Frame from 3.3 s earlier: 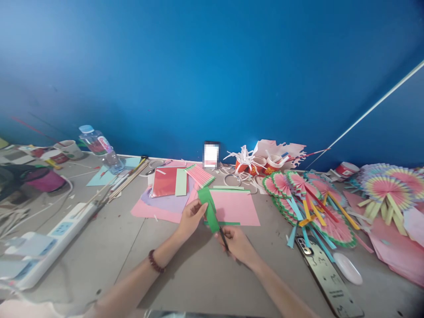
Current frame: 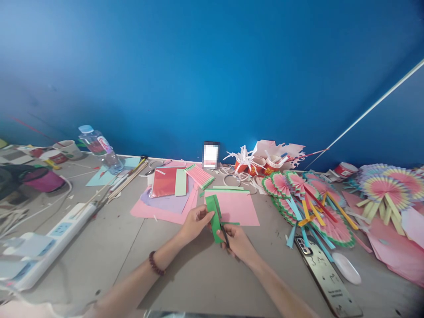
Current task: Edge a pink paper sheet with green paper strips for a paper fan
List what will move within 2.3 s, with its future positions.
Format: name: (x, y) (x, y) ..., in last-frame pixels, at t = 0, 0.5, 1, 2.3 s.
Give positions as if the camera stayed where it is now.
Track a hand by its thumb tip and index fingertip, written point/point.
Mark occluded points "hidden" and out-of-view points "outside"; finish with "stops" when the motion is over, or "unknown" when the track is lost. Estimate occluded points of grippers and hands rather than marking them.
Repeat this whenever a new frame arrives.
black-handled scissors: (223, 230) (223, 229) (230, 218) (240, 206)
wide green paper piece: (214, 218) (215, 221) (202, 210) (194, 180)
left hand: (216, 212)/(211, 219) (217, 215)/(213, 220) (203, 203)/(202, 208) (189, 189)/(195, 182)
right hand: (215, 231)/(221, 239) (214, 231)/(221, 239) (224, 221)/(228, 231) (235, 211)/(238, 219)

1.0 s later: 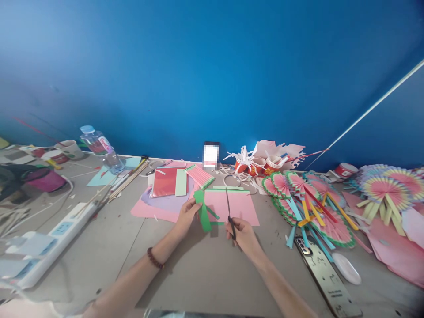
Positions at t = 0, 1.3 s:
black-handled scissors: (230, 218) (240, 206)
wide green paper piece: (202, 210) (194, 180)
left hand: (204, 203)/(202, 208) (189, 189)/(195, 182)
right hand: (224, 220)/(228, 231) (235, 211)/(238, 219)

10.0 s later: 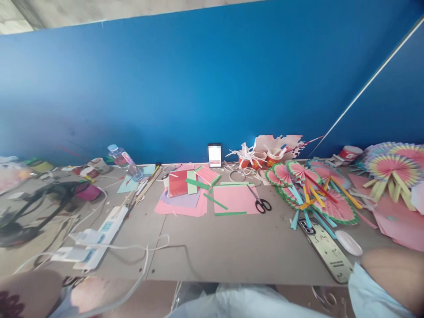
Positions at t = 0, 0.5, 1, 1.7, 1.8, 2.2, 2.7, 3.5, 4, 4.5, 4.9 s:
black-handled scissors: (260, 202) (260, 202) (260, 202) (260, 202) (260, 202) (260, 202) (260, 202) (263, 196) (262, 193) stops
narrow green paper strip: (216, 202) (216, 202) (216, 202) (223, 208) (223, 208) (224, 209) (239, 208) (251, 213) (252, 215) stops

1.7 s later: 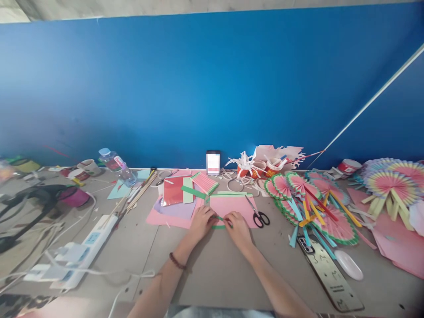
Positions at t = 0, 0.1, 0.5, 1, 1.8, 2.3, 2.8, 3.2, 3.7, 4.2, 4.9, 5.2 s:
black-handled scissors: (257, 215) (257, 215) (257, 215) (257, 215) (262, 209) (261, 204) stops
narrow green paper strip: (219, 217) (220, 218) (221, 218) (237, 218) (248, 224) (250, 226) (251, 228) stops
left hand: (217, 219)/(217, 217) (217, 219)/(217, 217) (216, 219)/(218, 218) (218, 238)/(223, 226) (244, 240)/(244, 223) (240, 240)/(243, 224) (231, 236)/(234, 233) (233, 238)/(239, 230) (236, 240)/(240, 229) (235, 240)/(240, 229) (236, 240)/(240, 229) (244, 242)/(248, 230)
right hand: (226, 220)/(224, 221) (226, 220)/(223, 220) (226, 223)/(222, 221) (252, 236)/(248, 223) (264, 226)/(252, 215) (257, 217)/(249, 208) (254, 238)/(244, 226) (253, 240)/(243, 228) (263, 236)/(254, 226) (268, 241)/(258, 232) stops

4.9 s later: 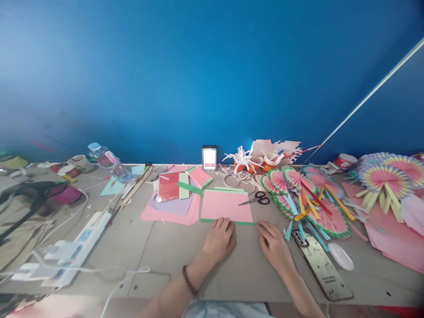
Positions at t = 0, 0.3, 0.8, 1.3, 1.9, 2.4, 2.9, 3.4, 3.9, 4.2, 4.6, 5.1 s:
narrow green paper strip: (247, 224) (249, 224) (254, 224) (256, 225) (255, 224) hidden hidden hidden (248, 221) (231, 214) (222, 205) hidden
short green paper offcut: hidden hidden hidden hidden (263, 225) (273, 228) (228, 191) (221, 180) hidden hidden hidden hidden
white tape roll: (232, 181) (232, 181) (232, 181) (232, 181) (232, 181) (232, 181) (232, 181) (232, 181) (232, 181) (232, 181) (232, 181) (218, 182)
left hand: (231, 235)/(236, 223) (239, 236)/(244, 224) (250, 235)/(253, 228) (252, 236)/(254, 231) (253, 237)/(253, 228) (252, 237)/(254, 228) (246, 226)/(252, 223) (250, 229)/(250, 229) (249, 225)/(254, 223) (233, 215)/(239, 216) (224, 208)/(228, 207) (221, 210)/(224, 209)
right hand: (263, 234)/(253, 226) (262, 234)/(253, 226) (262, 234)/(253, 226) (258, 225)/(255, 224) (257, 224)/(256, 225) (263, 223)/(262, 224) (227, 193)/(224, 192) (221, 181)/(216, 178) (253, 196)/(249, 193) (244, 187)/(236, 184) (238, 185)/(235, 187) (224, 188)/(222, 186)

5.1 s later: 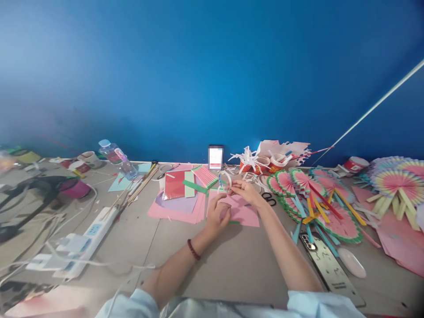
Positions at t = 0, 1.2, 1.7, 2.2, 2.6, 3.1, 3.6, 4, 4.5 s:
narrow green paper strip: hidden (210, 198) (220, 184) (218, 192) (217, 199) (215, 210) (213, 216) (215, 217) hidden
white tape roll: (225, 181) (237, 185) (243, 187) (243, 189) (241, 188) (237, 191) (231, 200) (223, 200) (224, 203)
left hand: (227, 209)/(230, 208) (216, 194)/(217, 193) (224, 181)/(227, 181) (250, 158)/(250, 161) (231, 173)/(232, 176) (223, 208)/(224, 210) (224, 214)/(225, 215) (226, 215)/(229, 217) (226, 219)/(231, 223)
right hand: (230, 187)/(228, 185) (245, 189)/(242, 186) (246, 195)/(243, 192) (244, 196)/(242, 194) (240, 200)/(239, 193) (236, 203)/(233, 202) (232, 210)/(225, 210) (232, 212)/(227, 201) (230, 211)/(226, 200)

